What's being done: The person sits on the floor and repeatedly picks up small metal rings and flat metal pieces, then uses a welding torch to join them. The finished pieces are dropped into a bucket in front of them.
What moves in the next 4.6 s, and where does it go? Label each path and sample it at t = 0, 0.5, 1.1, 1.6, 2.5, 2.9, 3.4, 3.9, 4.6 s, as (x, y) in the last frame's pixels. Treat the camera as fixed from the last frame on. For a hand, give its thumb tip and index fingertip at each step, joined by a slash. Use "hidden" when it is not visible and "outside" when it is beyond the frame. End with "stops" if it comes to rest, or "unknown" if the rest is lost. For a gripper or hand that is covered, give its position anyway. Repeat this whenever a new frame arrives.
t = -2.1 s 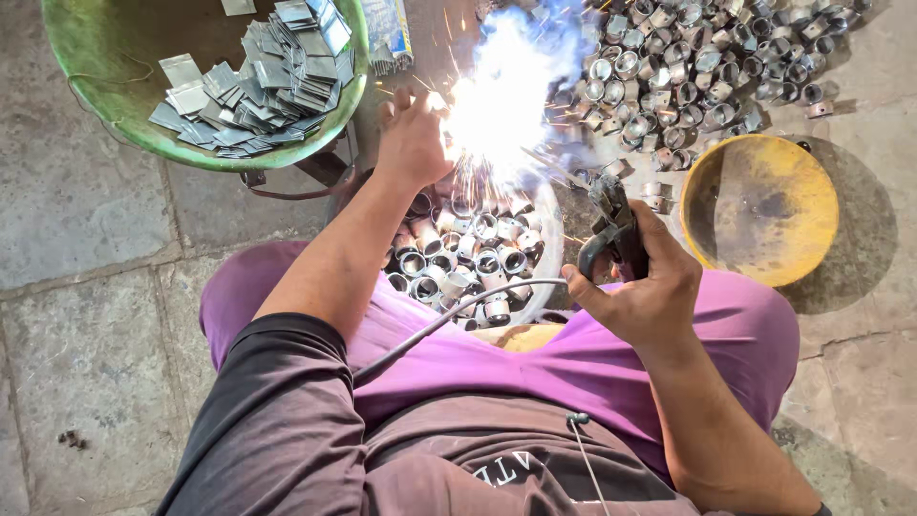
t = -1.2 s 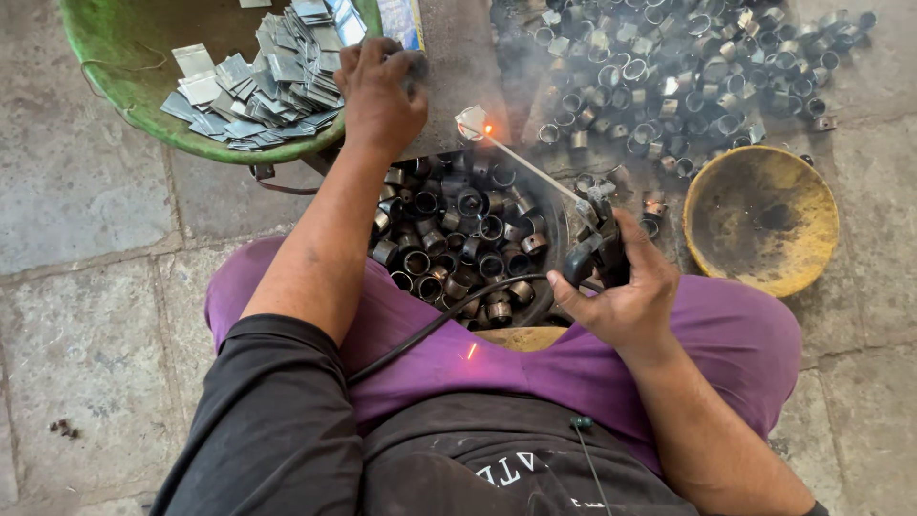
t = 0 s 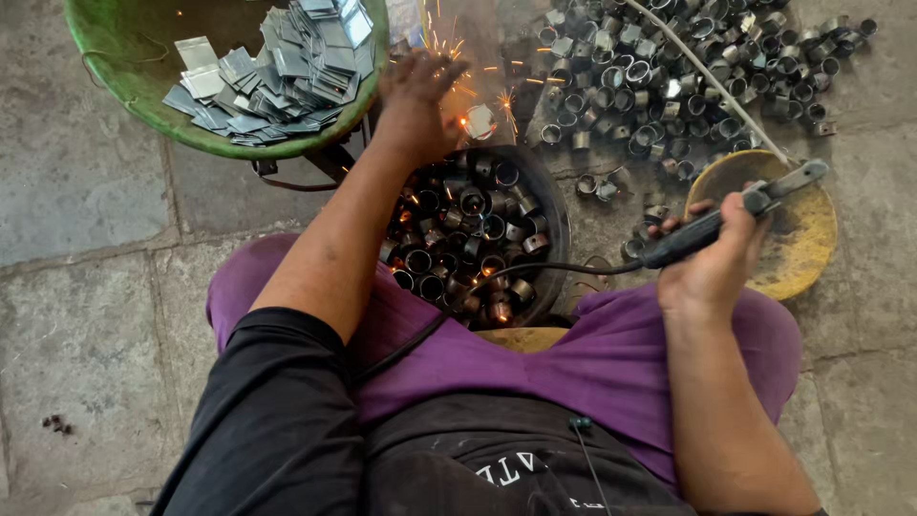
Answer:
welding electrode holder with rod: (721, 224) (717, 226) (766, 229) (738, 218) (715, 213) (712, 218) (707, 222) stops
metal ring with square plate: (479, 122) (479, 127) (602, 107) hidden hidden hidden hidden hidden hidden
left hand: (454, 123)/(464, 59) (476, 144)/(487, 74) (538, 170)/(543, 110) (427, 314)/(457, 295) (467, 130)/(461, 116) (461, 111)/(452, 93) (341, 83)/(317, 58) (343, 82)/(323, 61) (355, 73)/(330, 79)
right hand: (734, 208)/(738, 200) (747, 196)/(714, 209) (830, 202)/(775, 206) (788, 189)/(762, 189) (740, 183)/(717, 194) (737, 188)/(718, 194) (732, 192)/(713, 194) (733, 193)/(715, 195) (720, 191)/(710, 195)

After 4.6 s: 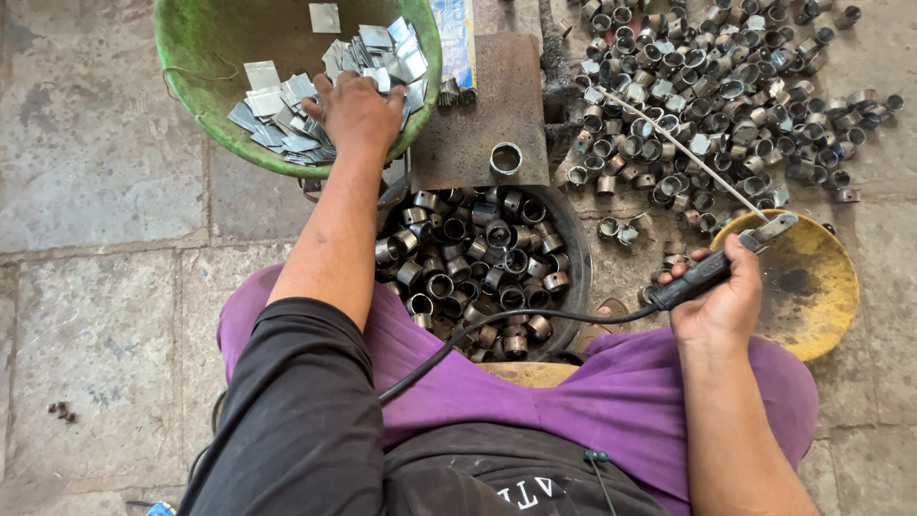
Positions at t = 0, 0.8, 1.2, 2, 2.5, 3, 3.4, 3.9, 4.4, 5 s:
welding electrode holder with rod: (716, 267) (709, 262) (712, 260) (660, 272) (643, 279) (641, 277) (661, 279) (622, 280) (617, 276) (692, 270)
left hand: (399, 96)/(374, 98) (496, 165)/(499, 129) (493, 178)/(488, 133) (496, 177)/(489, 159) (495, 175)/(489, 160) (489, 174)/(487, 146) (493, 174)/(489, 159) (463, 108)/(463, 87) (461, 106)/(457, 86) (462, 103)/(464, 66)
right hand: (735, 241)/(724, 244) (714, 244)/(720, 239) (706, 251)/(722, 233) (611, 288)/(666, 237) (602, 299)/(658, 246) (600, 299)/(652, 251) (613, 288)/(664, 244) (580, 300)/(632, 248) (575, 296)/(627, 246) (657, 264)/(694, 234)

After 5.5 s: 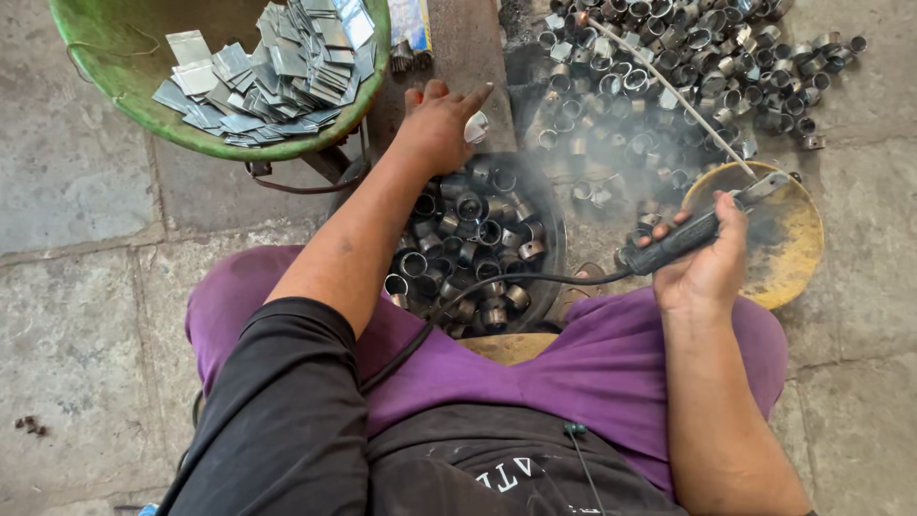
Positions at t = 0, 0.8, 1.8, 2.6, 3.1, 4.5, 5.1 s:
welding electrode holder with rod: (695, 232) (739, 233) (718, 222) (713, 224) (714, 227) (697, 225) (696, 227)
left hand: (472, 153)/(489, 83) (482, 231)/(478, 214) (426, 291)/(422, 283) (466, 119)/(454, 105) (405, 51)/(397, 41) (470, 125)/(467, 108) (294, 87)/(294, 55)
right hand: (732, 202)/(711, 199) (798, 205)/(762, 209) (759, 194)/(738, 193) (749, 196)/(730, 194) (752, 198)/(735, 199) (724, 196)/(703, 202) (726, 198)/(706, 202)

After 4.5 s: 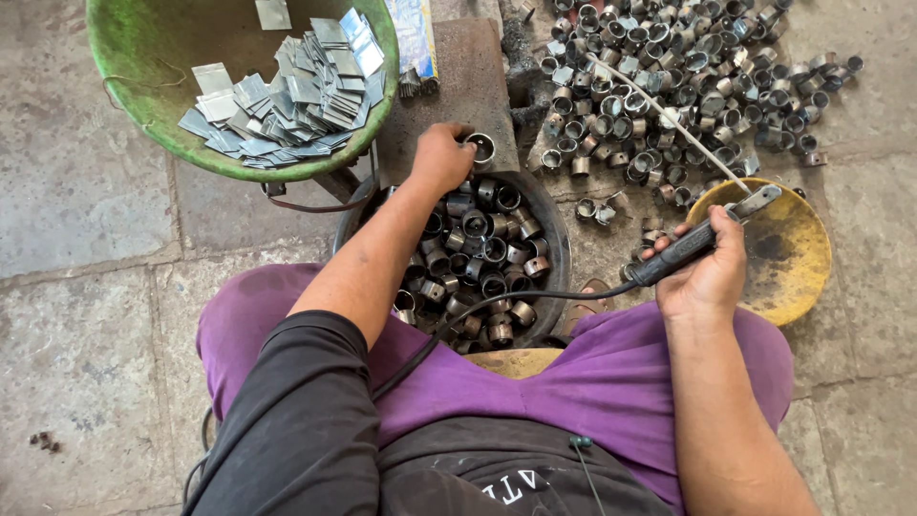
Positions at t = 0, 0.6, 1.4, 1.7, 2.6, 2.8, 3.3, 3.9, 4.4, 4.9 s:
welding electrode holder with rod: (698, 239) (697, 242) (687, 241) (669, 242) (627, 259) (620, 262) (615, 258) (617, 257) (615, 265) (588, 261)
square metal plate: hidden hidden (463, 123) (468, 150) (474, 146) (473, 145) hidden hidden (474, 143) (474, 143)
left hand: (474, 144)/(471, 128) (306, 109)/(306, 80) (455, 133)/(442, 111) (462, 171)/(452, 135) (472, 167)/(461, 153) (469, 169)/(462, 153) (470, 169)/(466, 146) (458, 174)/(454, 148) (450, 132)/(448, 109) (423, 99)/(415, 80)
right hand: (724, 211)/(704, 217) (726, 213)/(706, 217) (691, 219)/(698, 210) (631, 244)/(669, 230) (583, 277)/(635, 227) (580, 281)/(629, 229) (574, 281)/(619, 232) (574, 279)/(618, 232) (571, 277)/(617, 230) (550, 282)/(595, 229)

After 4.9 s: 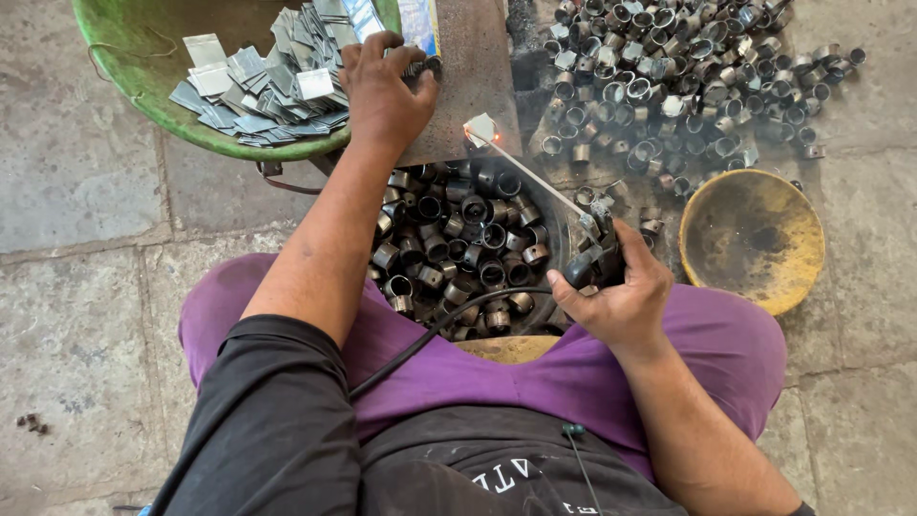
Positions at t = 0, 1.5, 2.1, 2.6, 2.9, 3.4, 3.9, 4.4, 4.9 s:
welding electrode holder with rod: (595, 252) (704, 236) (730, 236) (724, 238) (732, 239) (728, 235) (719, 235) (715, 234) (683, 230)
metal ring: hidden hidden hidden hidden (496, 183) (472, 128) stops
square metal plate: (315, 83) (315, 83) (315, 83) (315, 83) (315, 83) (315, 83) (370, 98) (423, 112) (474, 126)
left hand: (426, 79)/(419, 59) (478, 148)/(504, 89) (524, 170)/(523, 140) (483, 281)/(484, 281) (491, 180)/(494, 166) (472, 122)/(464, 109) (303, 103)/(316, 70) (323, 104)/(320, 84) (468, 144)/(460, 126)
right hand: (555, 272)/(603, 220) (748, 206)/(726, 208) (788, 209)/(755, 214) (777, 209)/(749, 213) (788, 210)/(758, 217) (775, 206)/(750, 213) (765, 206)/(742, 214) (755, 203)/(735, 207) (683, 209)/(698, 197)

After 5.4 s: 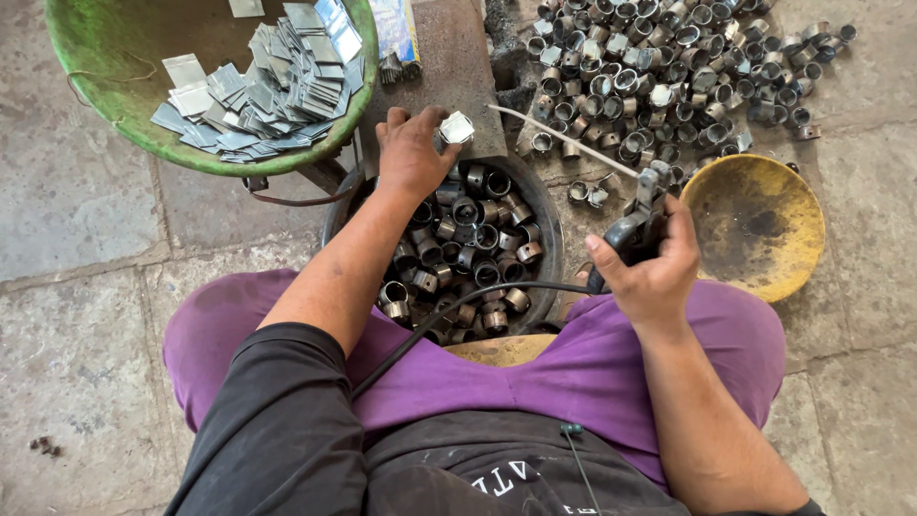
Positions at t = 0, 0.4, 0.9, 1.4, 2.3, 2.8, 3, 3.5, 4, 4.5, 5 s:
welding electrode holder with rod: (635, 229) (623, 236) (611, 243) (610, 244) (605, 239) (605, 239) (627, 231) (619, 250) (606, 249) (605, 245) (626, 239)
left hand: (457, 148)/(445, 116) (456, 147)/(448, 138) (455, 148)/(449, 137) (455, 147)/(450, 138) (455, 153)/(452, 135) (460, 154)/(452, 142) (461, 157)/(452, 142) (460, 157)/(453, 141) (458, 157)/(453, 143) (444, 155)/(447, 138) (462, 151)/(453, 128)
right hand: (592, 236)/(642, 200) (578, 251)/(633, 203) (572, 261)/(623, 208) (571, 261)/(625, 209) (564, 262)/(616, 208) (565, 262)/(616, 206) (591, 241)/(628, 210) (580, 263)/(624, 227) (570, 265)/(605, 230) (569, 266)/(600, 231) (579, 253)/(626, 221)

